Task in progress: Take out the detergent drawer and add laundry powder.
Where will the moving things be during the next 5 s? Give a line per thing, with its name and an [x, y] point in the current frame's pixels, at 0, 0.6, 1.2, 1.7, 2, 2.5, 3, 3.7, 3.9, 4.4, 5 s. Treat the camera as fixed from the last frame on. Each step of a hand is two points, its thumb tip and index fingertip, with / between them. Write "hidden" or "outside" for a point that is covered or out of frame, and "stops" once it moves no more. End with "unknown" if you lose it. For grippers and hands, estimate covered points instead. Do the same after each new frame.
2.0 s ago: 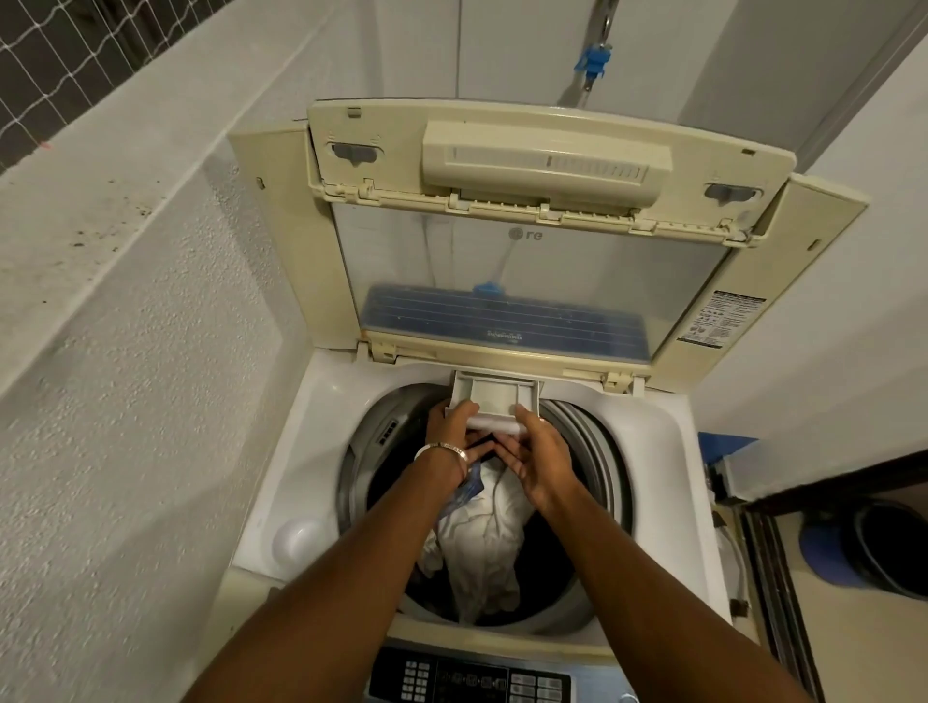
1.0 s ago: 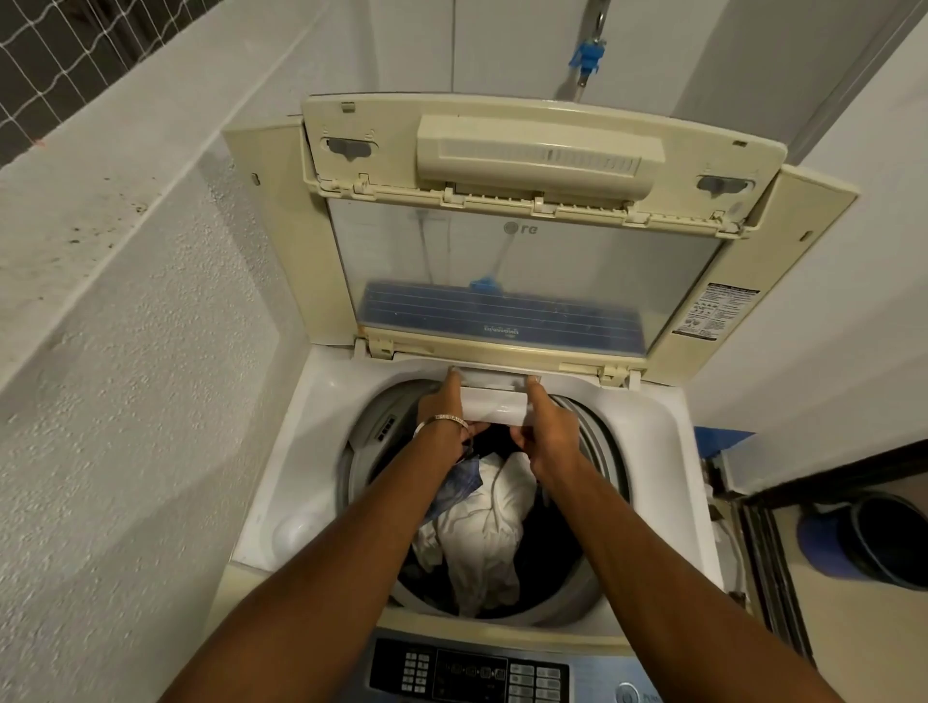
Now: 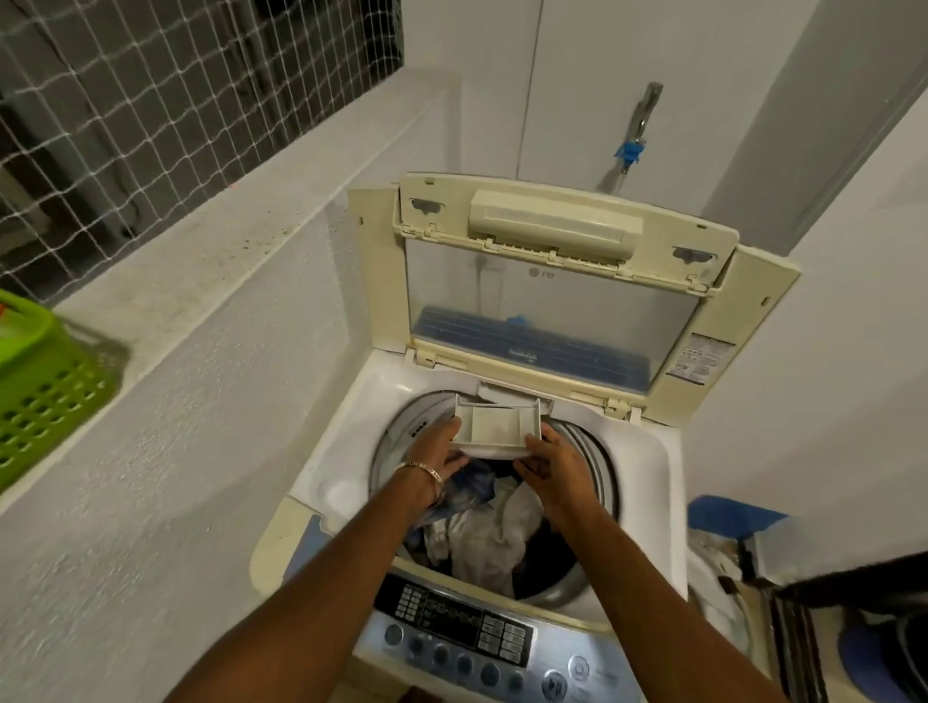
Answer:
white plastic detergent drawer: [496, 429] [447, 408] [256, 300] [167, 257] [145, 271] [121, 272] outside stops
left hand: [461, 422]/[463, 423] [404, 421]/[410, 423] [239, 324]/[234, 332] [173, 294]/[186, 299] [187, 299]/[172, 296] [170, 301]/[123, 293] outside outside outside outside outside
right hand: [524, 440]/[530, 425] [485, 398]/[484, 390] [324, 269]/[325, 271] [236, 218]/[240, 227] [212, 221]/[215, 234] [183, 204]/[216, 206] outside outside outside outside outside

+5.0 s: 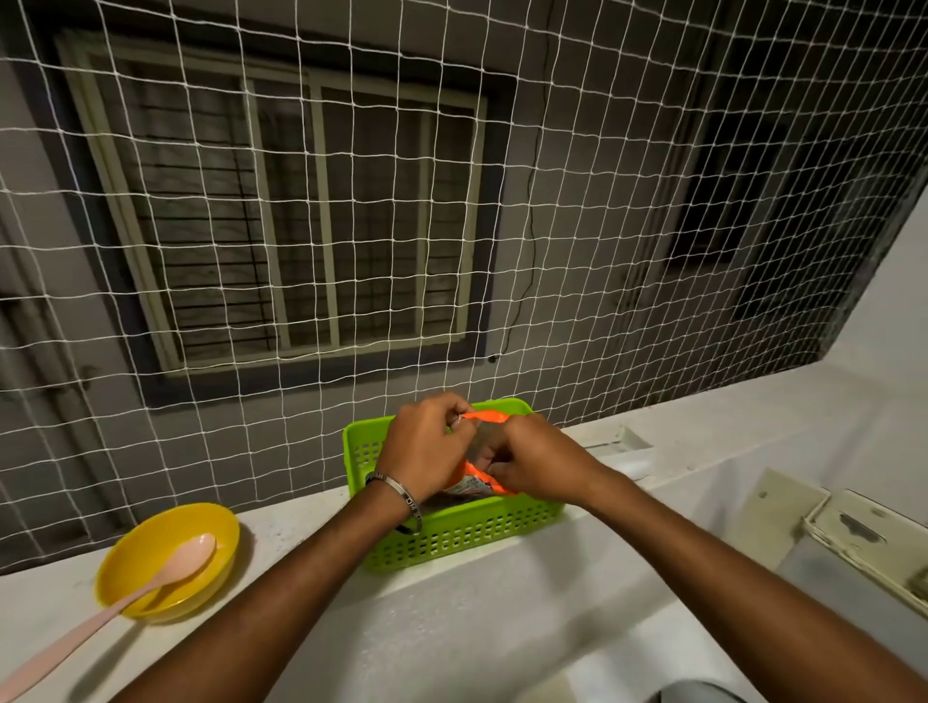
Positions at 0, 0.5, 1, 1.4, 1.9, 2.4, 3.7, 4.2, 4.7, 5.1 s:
orange and silver laundry powder pouch: [477, 452] [497, 449] [490, 448] [484, 447] [479, 448] [482, 450] [490, 449] stops
small metal spoon: hidden [547, 418] [512, 438] [508, 438] [502, 437] [496, 437] [671, 429] [664, 434] stops
right hand: [494, 468]/[480, 478] [555, 415]/[542, 412] [520, 446]/[504, 448] [484, 454]/[472, 448] [478, 456]/[477, 474] [505, 432]/[502, 438] [705, 438]/[699, 442] [696, 443]/[691, 444] [691, 441]/[687, 437] [686, 441]/[683, 433]

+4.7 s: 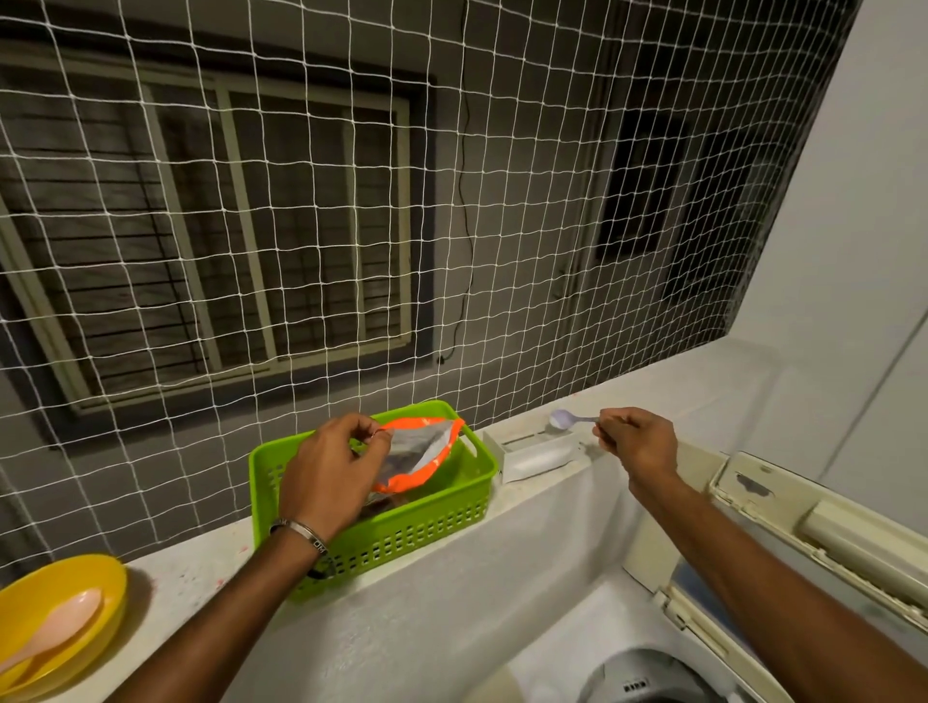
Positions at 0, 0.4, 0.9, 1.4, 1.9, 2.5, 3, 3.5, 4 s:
orange and silver laundry powder pouch: [412, 455] [414, 458] [410, 453] [410, 445] [400, 452] [390, 456] [397, 456] [412, 453] [413, 452]
small metal spoon: [576, 419] [573, 421] [576, 414] [434, 448] hidden hidden [412, 446] [465, 432] [528, 427]
right hand: [603, 423]/[598, 420] [598, 424]/[595, 416] [610, 426]/[603, 428] [479, 439]/[475, 439] [391, 455]/[378, 439] [391, 452]/[386, 463] [408, 442]/[407, 448] [510, 423]/[510, 425] [575, 422]/[573, 424]

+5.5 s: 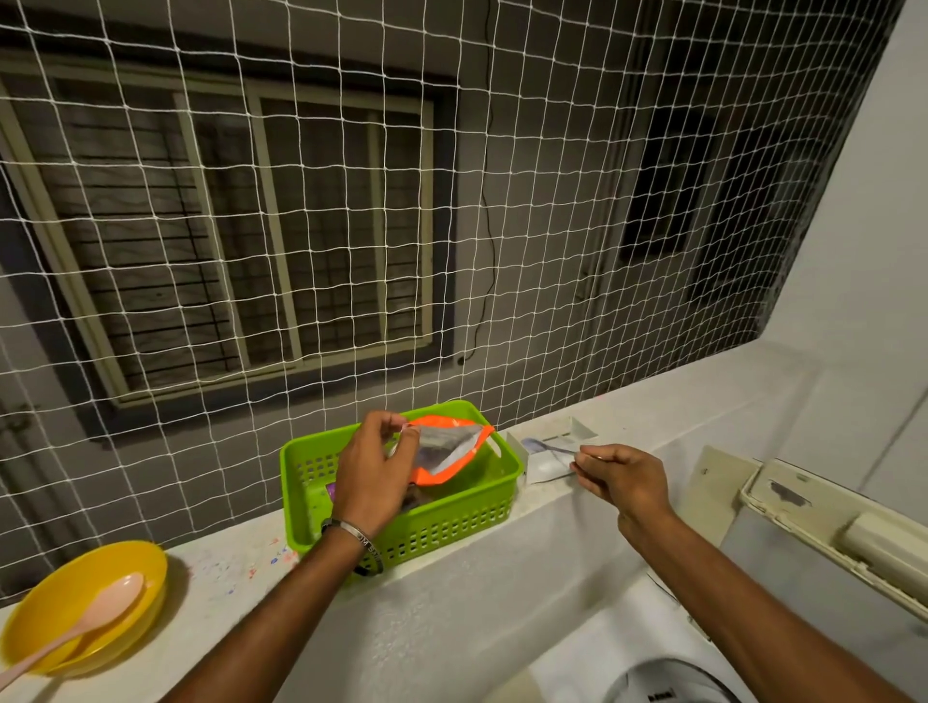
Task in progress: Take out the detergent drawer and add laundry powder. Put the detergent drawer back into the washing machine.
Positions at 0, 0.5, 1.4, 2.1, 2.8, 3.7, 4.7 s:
white plastic detergent drawer: [552, 449] [552, 449] [552, 449] [552, 449] [552, 449] [657, 457] [662, 676]
orange and silver laundry powder pouch: [441, 451] [442, 451] [432, 449] [429, 461] [430, 474] stops
left hand: [410, 426]/[406, 425] [411, 426]/[408, 427] [405, 425]/[411, 436] [417, 434]/[418, 433] [582, 441]/[579, 440] [578, 476]/[547, 455] [624, 629]/[630, 615]
right hand: [576, 462]/[580, 453] [581, 463]/[584, 457] [440, 466]/[442, 459] [435, 469]/[428, 468] [593, 433]/[589, 424] [610, 461]/[609, 442] [740, 702]/[738, 690]

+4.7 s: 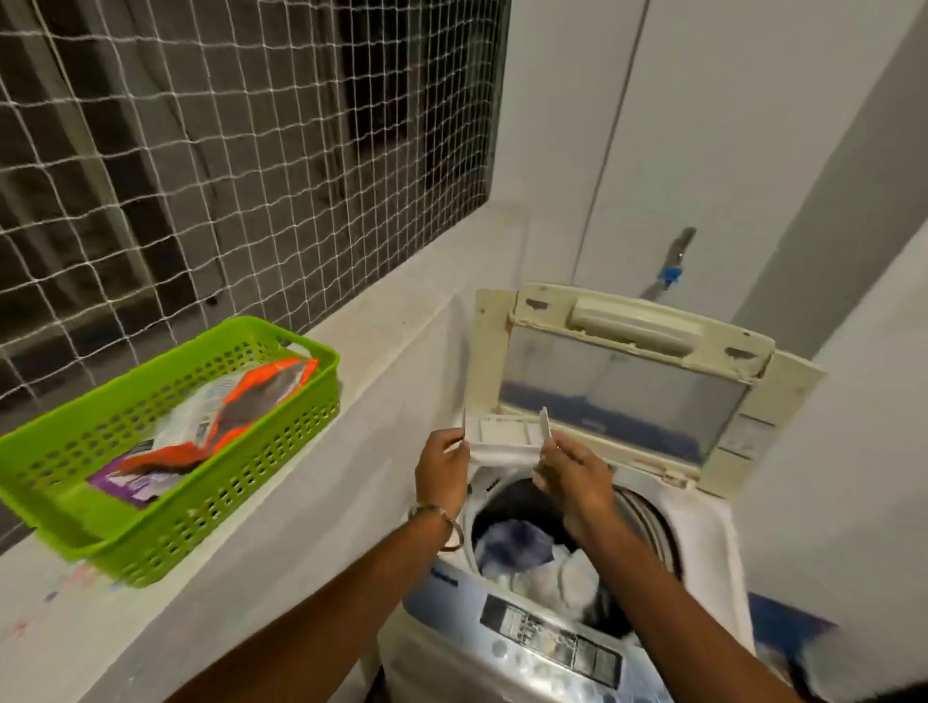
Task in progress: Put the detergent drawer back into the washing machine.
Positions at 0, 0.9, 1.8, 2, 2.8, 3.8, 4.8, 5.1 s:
white plastic detergent drawer: [506, 436] [589, 487] [576, 479] stops
left hand: [463, 444]/[464, 433] [553, 486]/[559, 483] [547, 469]/[547, 468] [546, 466]/[546, 465] [550, 466]/[548, 464] [550, 466]/[551, 464] [549, 455]/[547, 477] [547, 455]/[545, 474]
right hand: [543, 445]/[540, 439] [617, 508]/[611, 496] [602, 493]/[603, 489] [600, 490]/[601, 488] [602, 489]/[600, 487] [605, 492]/[598, 490] [611, 465]/[601, 491] [610, 466]/[602, 493]

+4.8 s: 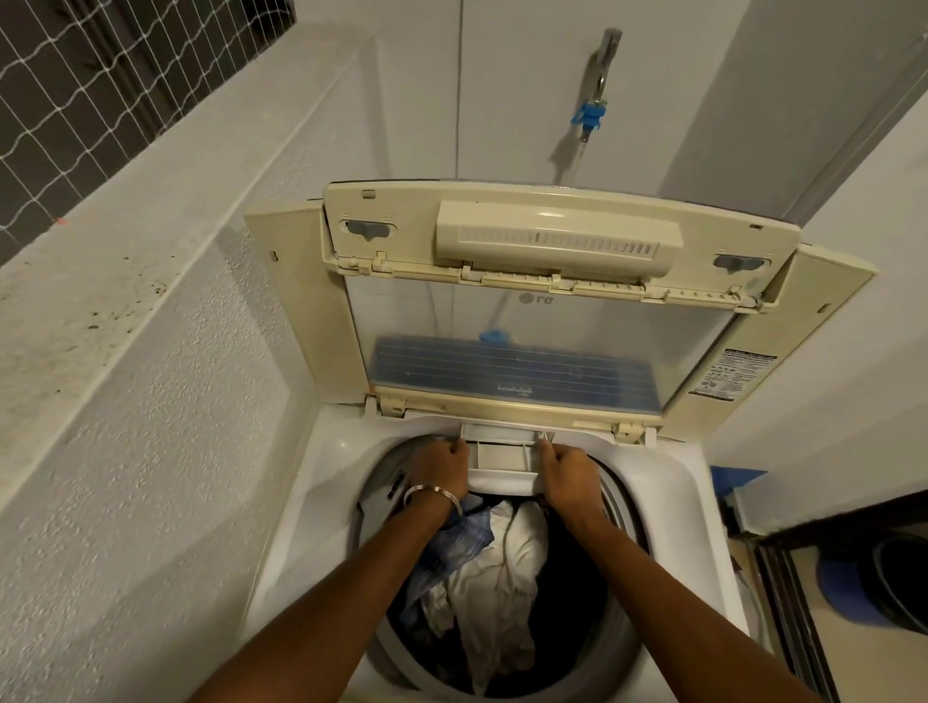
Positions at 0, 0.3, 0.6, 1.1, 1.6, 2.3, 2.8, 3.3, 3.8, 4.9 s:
left hand: [461, 439]/[464, 470] [458, 440]/[460, 470] [455, 438]/[454, 471] [466, 443]/[468, 473] [466, 437]/[464, 472] [463, 436]/[466, 468] [470, 430]/[468, 469] [482, 463]/[475, 450] [474, 459]/[475, 453] [462, 460]/[459, 446]
right hand: [546, 436]/[538, 474] [546, 438]/[539, 477] [544, 435]/[535, 473] [553, 441]/[549, 481] [551, 436]/[545, 474] [544, 455]/[527, 454] [531, 468]/[528, 456] [543, 451]/[530, 451] [544, 444]/[527, 454] [539, 453]/[546, 464]

